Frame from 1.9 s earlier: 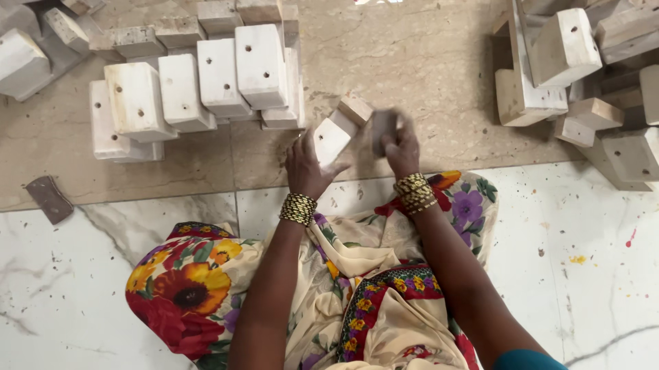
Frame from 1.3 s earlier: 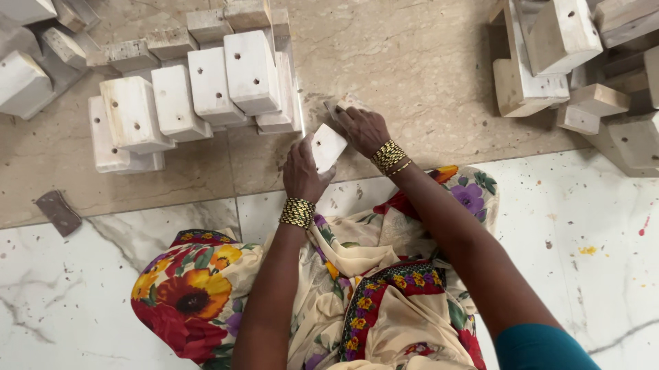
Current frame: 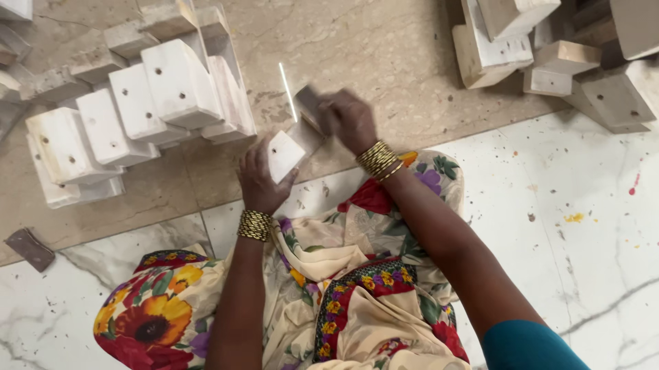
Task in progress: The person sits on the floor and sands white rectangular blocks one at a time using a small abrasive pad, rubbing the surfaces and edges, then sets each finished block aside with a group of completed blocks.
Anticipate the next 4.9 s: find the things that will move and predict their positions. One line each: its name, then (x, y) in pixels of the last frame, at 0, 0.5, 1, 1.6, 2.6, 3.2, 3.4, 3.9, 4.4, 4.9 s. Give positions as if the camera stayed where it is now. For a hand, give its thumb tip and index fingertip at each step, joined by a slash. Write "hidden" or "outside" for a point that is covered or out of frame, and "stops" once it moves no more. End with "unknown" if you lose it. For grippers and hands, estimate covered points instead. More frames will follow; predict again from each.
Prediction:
dark abrasive pad: (312, 108) (313, 156) (304, 121) (319, 130) (252, 86) (549, 2) outside outside outside (356, 113)
white wooden block piece: (292, 146) (292, 141) (288, 140) (285, 142) (240, 85) (251, 81) stops
white wooden block piece: (515, 12) (515, 12) (515, 12) (515, 12) (515, 12) (515, 12) (515, 12) (515, 12) outside (326, 175)
white wooden block piece: (488, 49) (488, 49) (488, 49) (488, 49) (488, 49) (488, 49) (488, 49) (488, 49) (471, 19) (323, 65)
left hand: (296, 170)/(267, 136) (298, 168)/(267, 133) (298, 165)/(263, 133) (283, 156)/(242, 144) (249, 140)/(253, 130) (284, 151)/(293, 138) (292, 154)/(298, 143) (291, 106)/(311, 94) (378, 102)/(361, 77) (329, 196)/(285, 152)
right hand: (323, 109)/(323, 105) (309, 135)/(307, 125) (295, 125)/(295, 107) (320, 131)/(322, 127) (255, 80)/(257, 83) (514, 25)/outside (512, 9)/outside outside (507, 13)/outside (352, 162)/(358, 115)

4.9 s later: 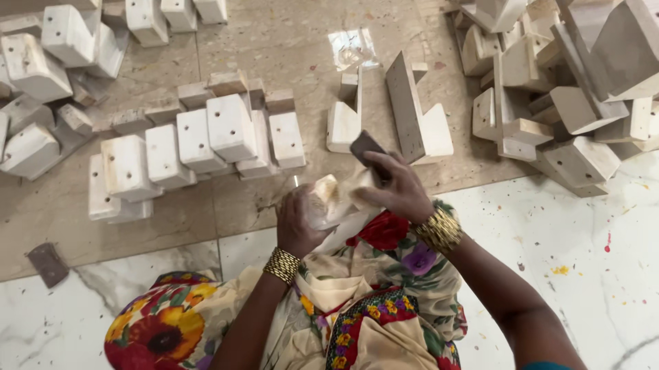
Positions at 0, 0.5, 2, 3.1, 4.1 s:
dark abrasive pad: (369, 152) (324, 98) (306, 173) (298, 103) (345, 134)
white wooden block piece: (285, 132) (285, 132) (285, 132) (277, 112) (280, 116)
white wooden block piece: (340, 203) (300, 186) (318, 184) (314, 202) (320, 180)
white wooden block piece: (346, 115) (343, 100) (408, 107) stops
left hand: (340, 225)/(308, 181) (302, 203)/(297, 198) (324, 223)/(295, 190) (230, 157)/(238, 150) (321, 223)/(294, 194)
right hand: (364, 189)/(370, 155) (319, 134)/(328, 102) (319, 178)/(323, 171) (285, 127)/(293, 104) (349, 144)/(348, 140)

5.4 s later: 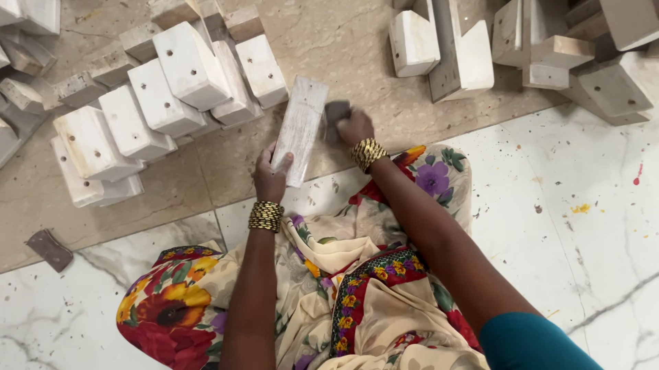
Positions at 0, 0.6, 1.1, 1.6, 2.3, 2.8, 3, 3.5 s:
dark abrasive pad: (336, 118) (322, 161) (347, 87) (331, 135) (360, 96) (298, 140) (320, 115) (366, 86)
white wooden block piece: (300, 131) (299, 126) (301, 127) (303, 129) (317, 144) (311, 150) (310, 146) (316, 143)
left hand: (290, 154)/(277, 142) (290, 152)/(276, 140) (287, 150)/(277, 139) (280, 148)/(268, 144) (320, 176)/(285, 148) (315, 179)/(277, 152) (320, 181)/(282, 150) (320, 178)/(285, 151)
right hand: (341, 125)/(342, 119) (323, 159)/(322, 159) (349, 88)/(352, 87) (340, 131)/(340, 130) (366, 95)/(368, 96) (308, 150)/(298, 139) (323, 120)/(317, 111) (372, 89)/(375, 88)

